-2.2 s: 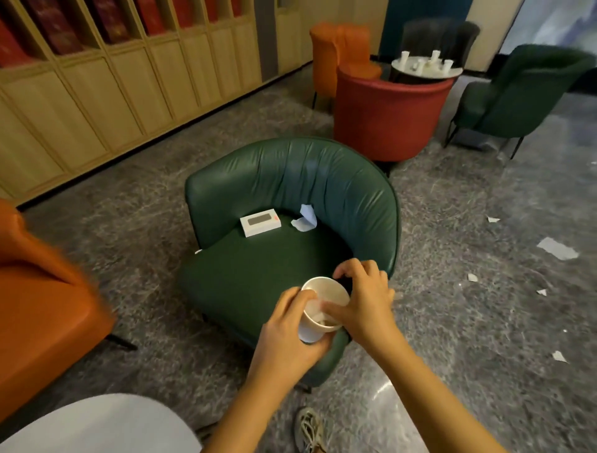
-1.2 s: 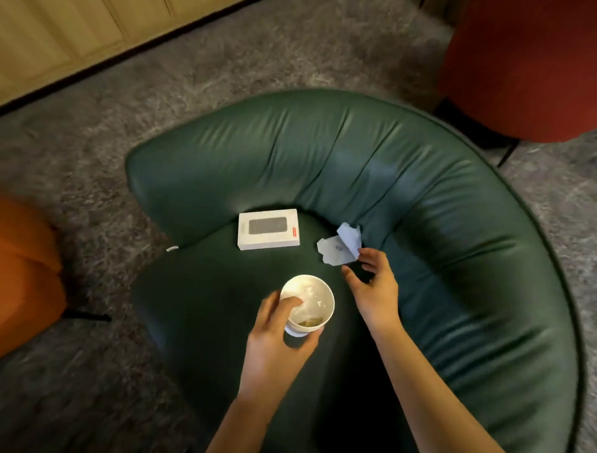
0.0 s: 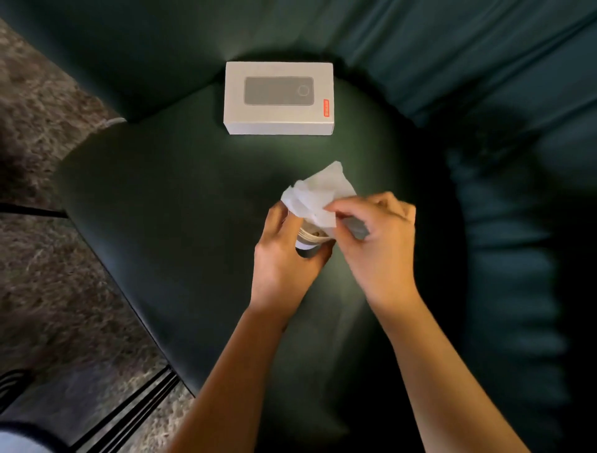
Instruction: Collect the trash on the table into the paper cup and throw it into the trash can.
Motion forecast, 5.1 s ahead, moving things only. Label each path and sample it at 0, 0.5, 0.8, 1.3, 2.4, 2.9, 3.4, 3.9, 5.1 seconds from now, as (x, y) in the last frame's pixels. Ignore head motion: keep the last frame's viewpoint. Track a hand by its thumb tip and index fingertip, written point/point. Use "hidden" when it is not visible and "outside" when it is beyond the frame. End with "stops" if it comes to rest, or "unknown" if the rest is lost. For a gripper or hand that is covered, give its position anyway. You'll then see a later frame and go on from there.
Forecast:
stack of white paper cups: (312, 237) (275, 230) (230, 195) (210, 162) hidden hidden hidden hidden hidden
large white tissue: (319, 197) (284, 215) (237, 183) (216, 152) hidden hidden hidden hidden hidden
left hand: (332, 239)/(309, 204) (294, 256)/(281, 231) (250, 216)/(234, 205) (226, 182)/(213, 170) unknown
right hand: (330, 217)/(325, 207) (290, 238)/(277, 258) (264, 153)/(263, 117) (266, 139)/(261, 65) unknown

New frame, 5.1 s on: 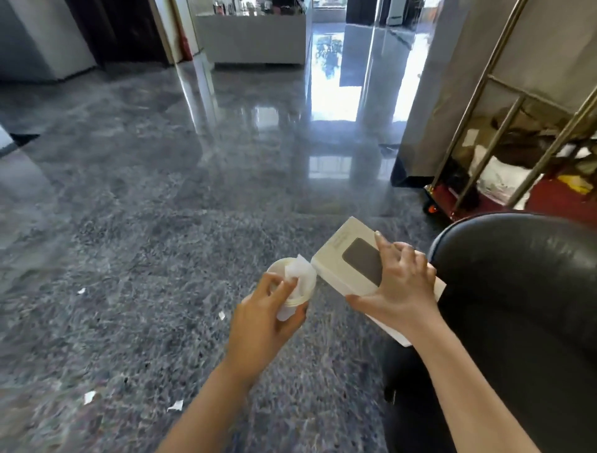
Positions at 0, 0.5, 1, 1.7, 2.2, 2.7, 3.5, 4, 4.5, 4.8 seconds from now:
stack of white paper cups: (290, 288) (157, 202) (33, 194) outside outside outside outside outside outside outside
large white tissue: (298, 274) (161, 196) (32, 181) outside outside outside outside outside outside outside
white product box: (376, 277) (204, 164) (77, 158) outside outside outside outside outside outside outside
left hand: (306, 314)/(299, 287) (174, 216)/(158, 203) (55, 191)/(29, 177) outside outside outside outside outside outside outside
right hand: (344, 291)/(377, 227) (190, 185)/(191, 139) (62, 169)/(45, 133) outside outside outside outside outside outside outside

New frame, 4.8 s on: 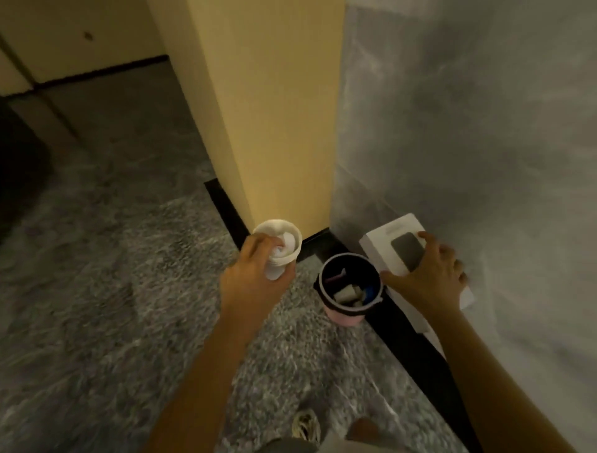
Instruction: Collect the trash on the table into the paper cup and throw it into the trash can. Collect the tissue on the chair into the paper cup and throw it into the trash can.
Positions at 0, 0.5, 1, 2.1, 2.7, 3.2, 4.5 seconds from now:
stack of white paper cups: (278, 246) (341, 208) (348, 264) (374, 187) hidden hidden hidden
large white tissue: (285, 243) (345, 206) (350, 265) hidden hidden hidden hidden
white product box: (413, 268) (388, 238) (361, 280) (377, 195) hidden hidden hidden
left hand: (293, 266)/(279, 251) (345, 216)/(342, 208) (349, 270)/(350, 265) (450, 199)/(465, 196) outside unknown
right hand: (380, 272)/(422, 232) (371, 236)/(402, 233) (354, 273)/(376, 283) (459, 203)/(475, 210) unknown

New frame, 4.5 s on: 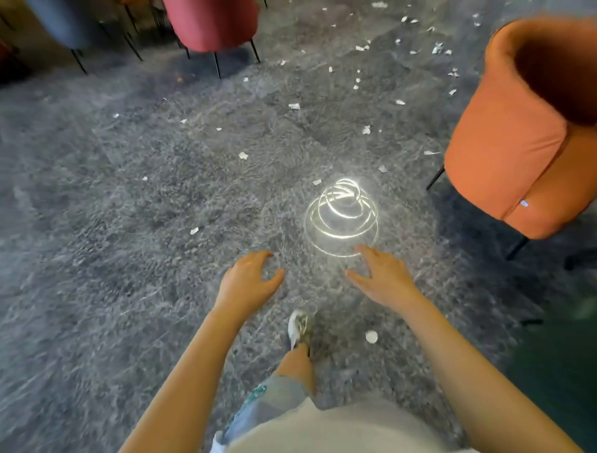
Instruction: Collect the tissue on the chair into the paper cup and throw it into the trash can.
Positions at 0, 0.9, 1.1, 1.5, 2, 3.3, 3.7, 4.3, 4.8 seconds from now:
left hand: (282, 267)/(271, 250) (338, 30)/(332, 27) (343, 1)/outside outside outside outside outside outside outside
right hand: (345, 269)/(355, 243) (371, 30)/(381, 24) outside outside outside outside outside outside outside

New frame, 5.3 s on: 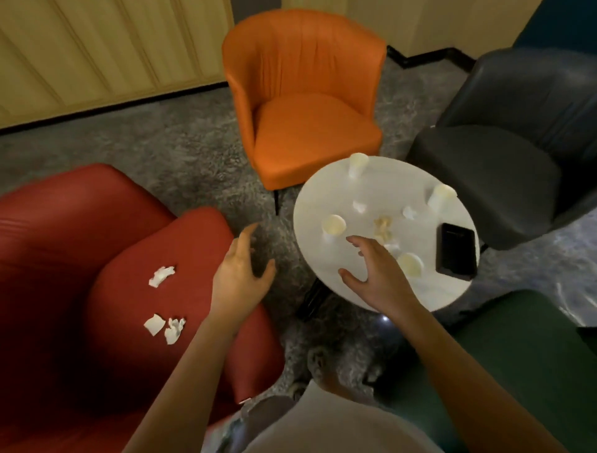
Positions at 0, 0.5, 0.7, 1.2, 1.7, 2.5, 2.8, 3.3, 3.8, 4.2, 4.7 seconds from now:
crumpled white tissue: (174, 330) (174, 330) (174, 330) (174, 330) (180, 328) (158, 311) (166, 320) (171, 302) (241, 251) (326, 232) (340, 223)
square white paper scrap: (155, 324) (155, 324) (155, 324) (155, 324) (155, 324) (151, 324) (154, 329) (160, 306) (238, 239) (331, 239) (343, 230)
elongated crumpled white tissue: (161, 276) (161, 276) (161, 276) (161, 276) (161, 276) (156, 291) (150, 312) (159, 294) (234, 245) (324, 225) (340, 217)
left hand: (273, 260)/(256, 223) (180, 277)/(147, 265) (161, 302)/(126, 292) (164, 316)/(138, 317) (179, 326)/(168, 325) (149, 316)/(138, 319) (144, 328)/(138, 326) (147, 311)/(145, 301) (231, 242)/(227, 238) (327, 228)/(319, 216) (342, 220)/(340, 205)
right hand: (337, 269)/(347, 237) (223, 243)/(212, 219) (199, 260)/(184, 238) (174, 310)/(162, 294) (184, 316)/(169, 308) (159, 294)/(151, 292) (160, 323)/(149, 316) (168, 307)/(159, 298) (239, 254)/(235, 241) (327, 238)/(330, 225) (342, 225)/(344, 219)

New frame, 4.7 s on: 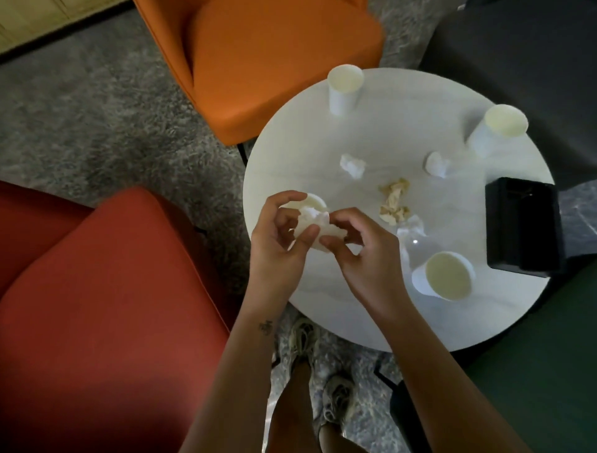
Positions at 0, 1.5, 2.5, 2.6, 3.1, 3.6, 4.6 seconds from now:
crumpled white tissue: (316, 229) (309, 176) (390, 159) (393, 159) (393, 157) hidden hidden
square white paper scrap: (325, 236) (309, 190) hidden hidden hidden hidden hidden
elongated crumpled white tissue: (313, 219) (311, 169) hidden hidden hidden hidden hidden
white paper cup: (310, 205) (309, 179) (391, 159) (394, 159) (394, 156) (388, 159) (380, 152)
small white tissue wad: (353, 165) (353, 170) (383, 164) (388, 164) (386, 163) hidden hidden
round white tissue wad: (437, 164) (437, 164) (437, 164) (439, 169) (420, 150) (390, 165) (382, 156)
brown-stained crumpled tissue: (395, 201) (395, 201) (395, 201) (395, 201) (395, 201) (395, 201) (416, 187)
thin twisted white tissue: (409, 235) (409, 235) (409, 235) (409, 235) (409, 235) (409, 235) (399, 187)
left hand: (317, 225)/(308, 197) (321, 195)/(302, 154) (400, 177)/(382, 142) (403, 179)/(386, 141) (404, 175)/(385, 141) (401, 176)/(377, 147) (403, 179)/(390, 168)
right hand: (320, 234)/(322, 219) (349, 170)/(352, 158) (428, 147)/(416, 140) (443, 155)/(440, 141) (425, 148)/(426, 144) (417, 174)/(390, 167) (404, 188)/(404, 180)

